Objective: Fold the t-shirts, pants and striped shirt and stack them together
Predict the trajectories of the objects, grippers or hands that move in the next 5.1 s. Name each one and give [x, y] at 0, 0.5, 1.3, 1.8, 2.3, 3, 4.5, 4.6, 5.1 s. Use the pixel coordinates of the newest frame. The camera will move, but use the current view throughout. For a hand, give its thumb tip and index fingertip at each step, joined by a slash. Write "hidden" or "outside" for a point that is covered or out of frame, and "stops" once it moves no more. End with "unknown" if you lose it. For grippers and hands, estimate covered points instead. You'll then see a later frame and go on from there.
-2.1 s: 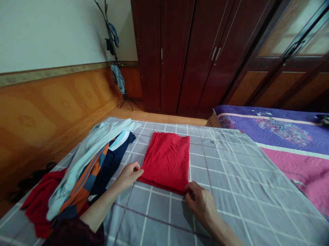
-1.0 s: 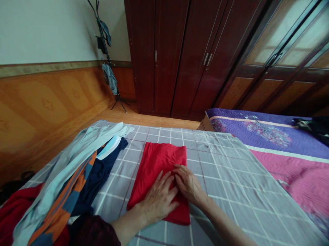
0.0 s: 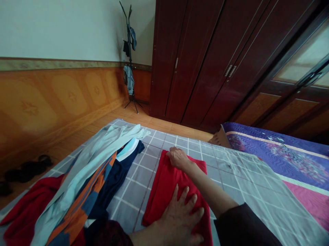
left hand: [206, 243]/[206, 209] [206, 243]/[205, 208] [194, 213]/[188, 183] [194, 214]/[187, 187] [195, 211]/[188, 183] [194, 211]/[187, 185] [190, 210]/[188, 184] [191, 210]/[188, 184] [206, 214]/[199, 181]
right hand: [172, 156]/[168, 158] [164, 153]/[163, 154] [158, 164]/[159, 151] [160, 176]/[164, 160] [157, 167]/[161, 152] [159, 165]/[163, 150] [190, 169]/[194, 157] [196, 165]/[202, 156] [191, 181]/[193, 168]

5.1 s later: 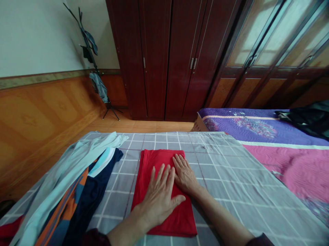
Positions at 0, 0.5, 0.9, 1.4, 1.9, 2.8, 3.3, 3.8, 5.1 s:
folded red t-shirt: [163, 184] [164, 186] [163, 187] [165, 187] [164, 187] [161, 189] [165, 186] [202, 192] [247, 182]
left hand: [183, 196]/[175, 168] [168, 163]/[163, 151] [159, 158]/[152, 149] [157, 185]/[155, 166] [152, 209]/[147, 183] [151, 159]/[145, 149] [165, 156]/[160, 154] [189, 151]/[184, 150] [98, 160]/[97, 149]
right hand: [172, 171]/[173, 159] [169, 172]/[173, 158] [169, 172]/[173, 158] [169, 173]/[173, 159] [171, 194]/[176, 171] [192, 223]/[194, 221] [191, 236]/[193, 227] [243, 220]/[248, 226] [199, 201]/[196, 180]

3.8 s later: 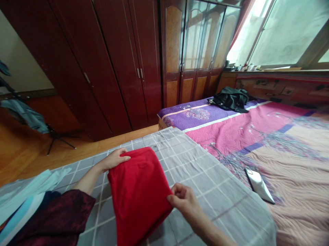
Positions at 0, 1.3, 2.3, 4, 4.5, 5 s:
folded red t-shirt: [139, 191] [172, 168] stops
navy polo shirt with light blue trim: outside outside outside [97, 197] [90, 197] [93, 200]
left hand: [131, 157]/[128, 157] outside [8, 237]/[7, 227] [28, 210]/[34, 204] [13, 213]/[20, 210] [56, 215]/[59, 216]
right hand: [166, 198]/[173, 200] [146, 200]/[139, 182] [118, 203]/[116, 190] unknown

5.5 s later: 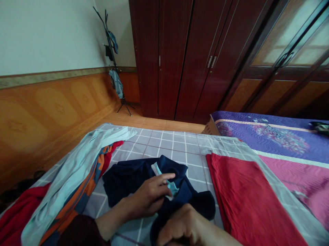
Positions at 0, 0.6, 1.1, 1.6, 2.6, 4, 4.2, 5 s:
navy polo shirt with light blue trim: [154, 184] [140, 169] [156, 160] [166, 138] [169, 135] hidden [159, 186] [164, 171]
left hand: [161, 193]/[171, 191] [122, 147]/[117, 153] [113, 139]/[109, 138] [125, 91]/[125, 92] [129, 78]/[128, 80] unknown
right hand: [165, 236]/outside [163, 187]/[166, 175] [211, 144]/[209, 143] [223, 102]/[228, 108] [228, 81]/[234, 89] unknown

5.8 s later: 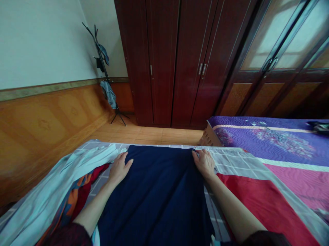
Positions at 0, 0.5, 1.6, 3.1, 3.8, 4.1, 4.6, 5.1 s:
navy polo shirt with light blue trim: [157, 202] [158, 199] [162, 200] [159, 212] [155, 221] [155, 222] outside outside
left hand: [131, 159]/[128, 153] [129, 145]/[128, 147] [145, 153]/[143, 144] [108, 215]/[107, 203] [75, 244]/[77, 241] outside/[92, 239] unknown
right hand: [194, 152]/[196, 152] [195, 153]/[196, 155] [180, 163]/[186, 151] [172, 168]/[177, 154] [173, 167]/[177, 154] [173, 167]/[177, 154] outside/[168, 214] unknown

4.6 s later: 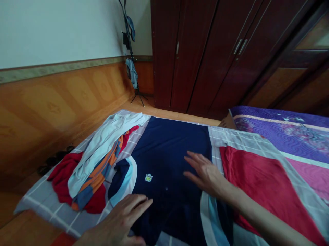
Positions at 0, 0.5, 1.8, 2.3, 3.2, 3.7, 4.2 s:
navy polo shirt with light blue trim: [170, 171] [168, 176] [168, 168] [168, 169] [166, 168] stops
left hand: outside/[155, 205] [135, 236]/[152, 221] [220, 196]/[217, 176] [216, 180]/[215, 172] [181, 179]/[190, 176] [180, 170]/[187, 169] [184, 170]/[189, 165]
right hand: [187, 173]/[185, 158] outside/[197, 233] [266, 245]/outside [265, 232]/[261, 234] outside/[210, 230] [197, 234]/[188, 225] [203, 204]/[197, 194]

